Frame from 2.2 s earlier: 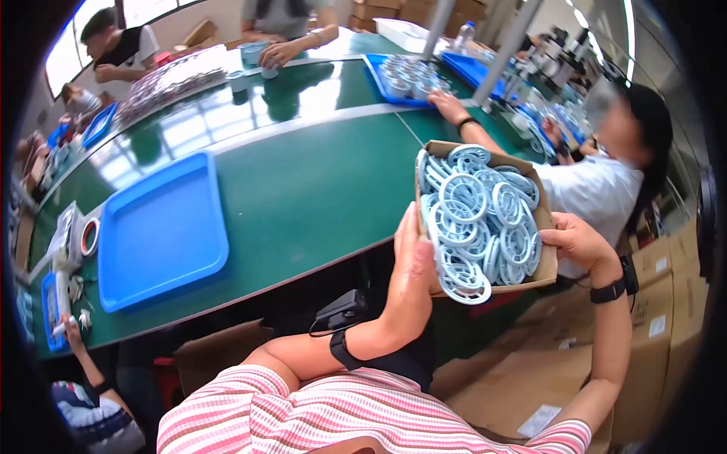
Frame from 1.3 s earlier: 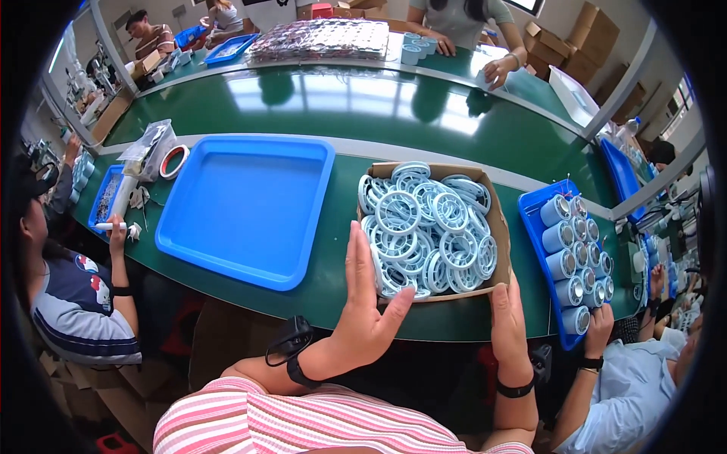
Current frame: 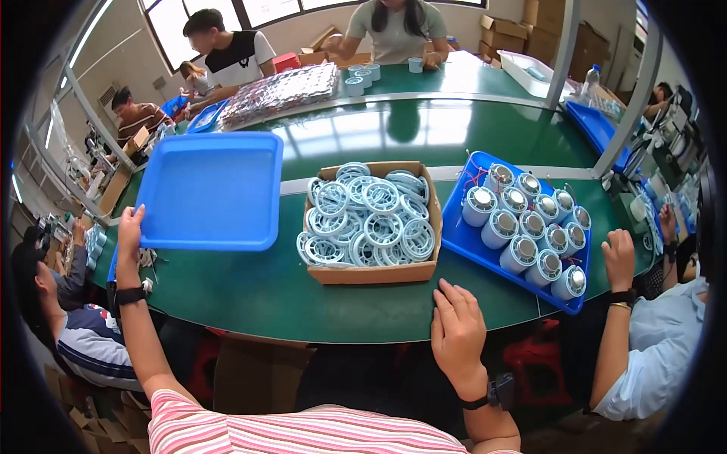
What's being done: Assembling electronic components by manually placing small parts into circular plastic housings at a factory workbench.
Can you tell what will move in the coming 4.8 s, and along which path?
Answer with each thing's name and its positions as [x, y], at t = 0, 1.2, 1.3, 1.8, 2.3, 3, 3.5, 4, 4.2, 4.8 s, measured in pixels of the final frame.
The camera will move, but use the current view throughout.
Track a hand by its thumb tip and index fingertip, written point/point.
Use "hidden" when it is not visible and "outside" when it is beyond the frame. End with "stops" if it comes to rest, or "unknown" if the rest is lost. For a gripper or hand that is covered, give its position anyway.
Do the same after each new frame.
empty blue tray: [211, 191] [492, 87] [493, 87] [481, 85] stops
blue tray of motor housings: [518, 232] [518, 232] [518, 232] [518, 232] [518, 232] [516, 231] [531, 211] [370, 195] [289, 193] [222, 236]
light blue motor housing: [570, 283] [570, 283] [570, 283] [570, 283] [570, 283] [562, 275] [590, 258] [473, 244] [366, 222] [262, 255]
light blue motor housing: [544, 268] [544, 268] [544, 268] [544, 268] [544, 268] [537, 261] [561, 241] [432, 213] [327, 201] [233, 251]
light blue motor housing: [519, 254] [519, 254] [519, 254] [519, 254] [519, 254] [513, 248] [531, 227] [376, 197] [280, 195] [205, 252]
light blue motor housing: [573, 237] [573, 237] [573, 237] [573, 237] [573, 237] [565, 234] [590, 209] [486, 207] [425, 207] [257, 211]
light blue motor housing: [553, 239] [553, 239] [553, 239] [553, 239] [553, 239] [547, 236] [569, 212] [449, 214] [386, 216] [235, 222]
light blue motor housing: hidden [541, 203] [541, 203] [541, 203] [541, 203] [538, 207] [558, 180] [430, 179] [366, 183] [222, 198]
light blue motor housing: hidden [576, 213] [576, 213] [576, 213] [576, 213] [573, 216] [596, 187] [496, 180] [438, 178] [268, 186]
left hand: [142, 202]/[144, 207] [465, 61]/[453, 72] [466, 59]/[456, 70] [372, 19]/[355, 0] [331, 91]/[345, 108] [441, 197]/[453, 198] [529, 136]/[499, 138] [252, 106]/[283, 126] [188, 103]/[223, 130] [140, 190]/[163, 213]
right hand: [440, 309]/[439, 291] [435, 311]/[432, 296] [436, 310]/[433, 295] [440, 309]/[438, 298] [591, 280]/[593, 268] [577, 245]/[581, 238] [602, 223]/[599, 209] [500, 185]/[501, 168] [391, 176]/[400, 156] [264, 232]/[268, 223]

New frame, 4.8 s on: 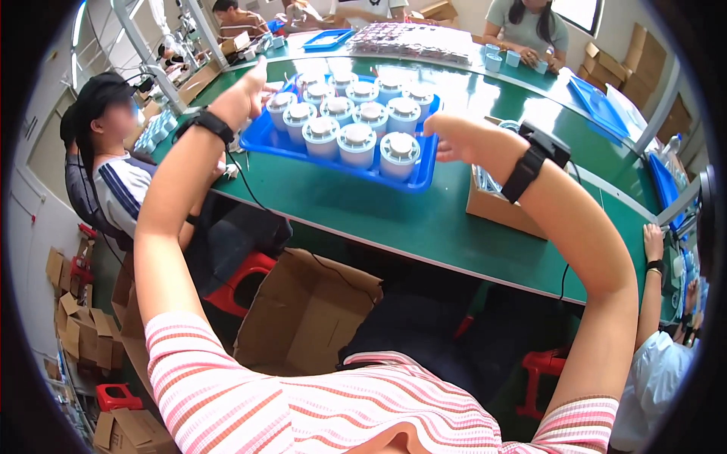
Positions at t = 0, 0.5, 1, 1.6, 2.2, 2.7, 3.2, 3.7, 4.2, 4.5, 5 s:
blue tray of motor housings: [341, 131] [349, 152] [357, 142] stops
light blue motor housing: [399, 154] [391, 180] [383, 157] [383, 157] [386, 161] [384, 164] [490, 170] [485, 165] [476, 148] [480, 151] [497, 205]
light blue motor housing: [357, 144] [359, 173] [356, 157] stops
light blue motor housing: [321, 136] [327, 168] hidden hidden [333, 142] stops
light blue motor housing: [403, 115] [401, 141] [403, 126] stops
light blue motor housing: [370, 118] [370, 147] [371, 131] stops
light blue motor housing: [361, 93] [362, 123] [366, 109] stops
light blue motor housing: [418, 99] [414, 122] [415, 109] stops
light blue spoked ring: hidden hidden hidden hidden hidden hidden hidden [516, 104] [535, 113] [532, 199] [524, 215]
left hand: [264, 57]/[275, 92] [296, 95]/[293, 101] [367, 210]/[346, 148] [371, 178]/[345, 118] [391, 176]/[415, 151] [390, 181]/[409, 153] [465, 218]/[488, 173] [481, 210]/[482, 171] [477, 195]/[470, 153] [477, 199]/[473, 156] [491, 240]/[502, 211]
right hand: [419, 130]/[418, 127] [416, 174]/[418, 165] [528, 247]/[507, 244] [582, 264]/[590, 246] [531, 225]/[548, 211] [531, 228]/[552, 219] [527, 189]/[544, 177] [526, 130]/[526, 115] [533, 143]/[536, 123] [519, 232]/[526, 209] [520, 249]/[525, 212]

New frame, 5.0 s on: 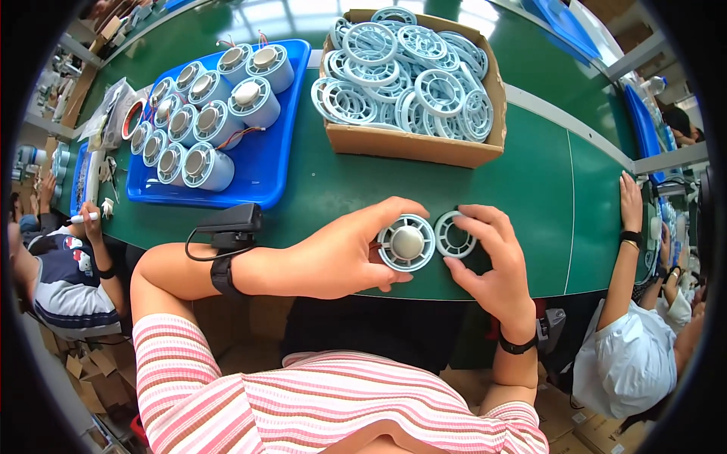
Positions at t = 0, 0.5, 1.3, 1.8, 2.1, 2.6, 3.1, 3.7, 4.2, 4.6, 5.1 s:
light blue motor housing: [406, 243] [409, 247] [415, 254] [412, 266] [500, 250] [591, 206] [591, 206] hidden hidden hidden hidden
light blue motor housing: [207, 167] [207, 167] [207, 167] [207, 167] [207, 167] [224, 165] [323, 213] [398, 240] [416, 269] [421, 276] [418, 278]
light blue spoked ring: [456, 234] [405, 245] [416, 254] [414, 267] [512, 249] [601, 205] [601, 205] hidden hidden hidden hidden
light blue spoked ring: hidden hidden hidden hidden hidden [478, 112] [441, 196] [457, 249] [458, 262] [418, 281] [418, 281]
left hand: [403, 279]/[422, 220] [409, 276]/[431, 219] [407, 283]/[430, 239] [415, 273]/[427, 236] [319, 241]/[319, 203] [225, 194]/[228, 151] [292, 248]/[315, 225] [395, 271]/[378, 206] [411, 305]/[429, 249] [415, 304]/[431, 247] [411, 301]/[424, 251]
right hand: [453, 263]/[458, 219] [406, 274]/[424, 210] [413, 285]/[433, 244] [410, 287]/[418, 243] [494, 262]/[511, 223] [469, 126]/[473, 111] [459, 224]/[464, 201] [445, 268]/[443, 238] [443, 289]/[461, 236] [416, 306]/[427, 250] [418, 308]/[425, 254]

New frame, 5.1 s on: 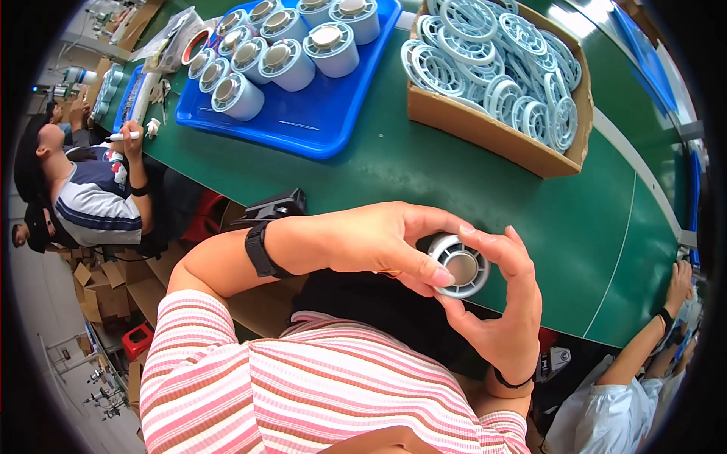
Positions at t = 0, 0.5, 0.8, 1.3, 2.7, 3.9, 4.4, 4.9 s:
light blue motor housing: [457, 264] [535, 270] [620, 257] hidden hidden hidden hidden hidden
light blue motor housing: [236, 96] [236, 96] [249, 97] [311, 132] [464, 258] [464, 264] [609, 247] [637, 241]
light blue spoked ring: [459, 266] [545, 271] [624, 257] hidden hidden hidden hidden hidden
light blue spoked ring: hidden hidden hidden [544, 114] [468, 259] [467, 265] [618, 247] hidden
left hand: [447, 284]/[471, 239] [349, 147]/[336, 114] [260, 112]/[241, 83] [340, 172]/[302, 96] [443, 282]/[483, 226] [456, 285]/[481, 240] [325, 70]/[354, 28] [328, 87]/[336, 22]
right hand: [449, 295]/[478, 239] [522, 286]/[537, 252] [606, 224]/[615, 205] [540, 109]/[535, 90] [458, 285]/[487, 229] [455, 289]/[469, 238] [594, 228]/[619, 196] [535, 105]/[539, 94]

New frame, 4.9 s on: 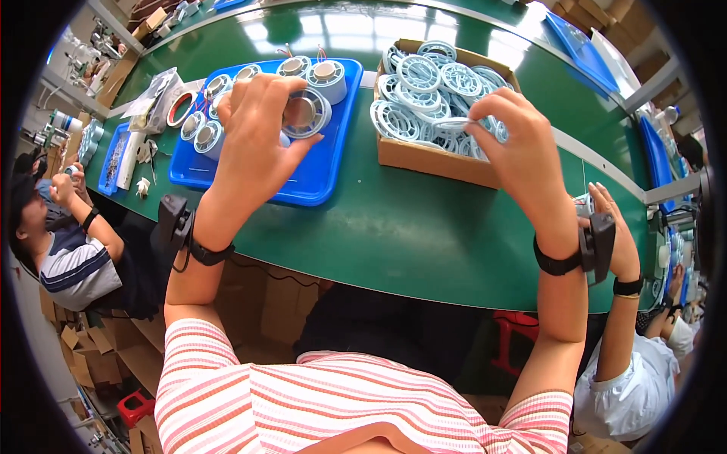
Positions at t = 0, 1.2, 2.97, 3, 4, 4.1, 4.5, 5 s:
light blue motor housing: [303, 113] [406, 243] [562, 232] [582, 214] [582, 214] [582, 214] [582, 214] hidden
light blue motor housing: [276, 129] [276, 129] [272, 140] [273, 142] [397, 239] [393, 236] [409, 245] [428, 254]
light blue spoked ring: [457, 123] [458, 242] [568, 231] [575, 216] [575, 216] [575, 216] [575, 216] hidden
light blue spoked ring: hidden hidden hidden hidden [465, 231] [464, 231] [462, 238] [427, 252]
left hand: [310, 145]/[314, 91] [398, 273]/[418, 214] [301, 152]/[288, 123] [296, 154]/[286, 123] [393, 267]/[420, 210] [389, 263]/[413, 203] [403, 270]/[419, 218] [417, 276]/[435, 222]
right hand: [474, 130]/[476, 120] [454, 278]/[463, 231] [547, 238]/[559, 207] [551, 230]/[561, 200] [482, 240]/[485, 218] [483, 246]/[488, 220] [453, 264]/[470, 209] [422, 275]/[437, 223]

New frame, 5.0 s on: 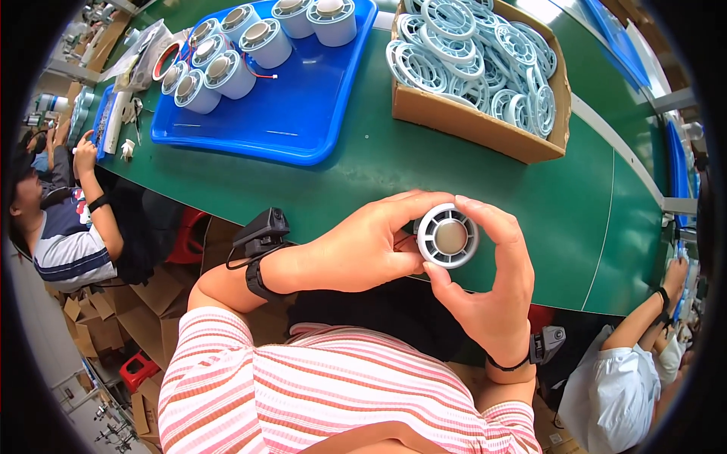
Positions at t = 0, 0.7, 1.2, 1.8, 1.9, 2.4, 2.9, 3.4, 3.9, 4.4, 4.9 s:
light blue motor housing: [446, 235] [463, 243] [613, 223] [613, 223] [613, 223] hidden hidden hidden hidden hidden hidden
light blue motor housing: [265, 43] [265, 43] [290, 56] [400, 229] [408, 219] [430, 231] [440, 246] [440, 249] [597, 210] [638, 217] [638, 217]
light blue motor housing: [332, 19] [332, 19] [332, 19] [332, 19] [332, 19] [332, 19] [332, 19] [332, 19] [335, 24] [357, 57] [414, 203]
light blue spoked ring: [448, 235] [464, 243] [620, 222] [620, 222] hidden hidden hidden hidden hidden hidden hidden
light blue spoked ring: hidden hidden hidden [501, 217] [479, 222] [482, 242] [441, 246] [443, 251] [609, 211] [648, 220] [648, 220]
light blue spoked ring: hidden hidden hidden hidden hidden hidden hidden hidden hidden [473, 28] [481, 214]
left hand: [432, 261]/[460, 198] [435, 230]/[445, 190] [300, 70]/[285, 37] [389, 247]/[417, 187] [393, 251]/[423, 194] [419, 261]/[446, 198] [430, 270]/[456, 214] [438, 253]/[455, 218] [316, 30]/[345, 8] [350, 94]/[375, 20] [409, 239]/[438, 171]
right hand: [438, 261]/[467, 204] [455, 257]/[481, 216] [570, 116]/[575, 101] [520, 191]/[507, 175] [495, 208]/[483, 188] [459, 263]/[497, 206] [431, 274]/[460, 210] [431, 273]/[450, 220] [580, 194]/[600, 160] [471, 43]/[480, 35] [501, 242]/[502, 218]

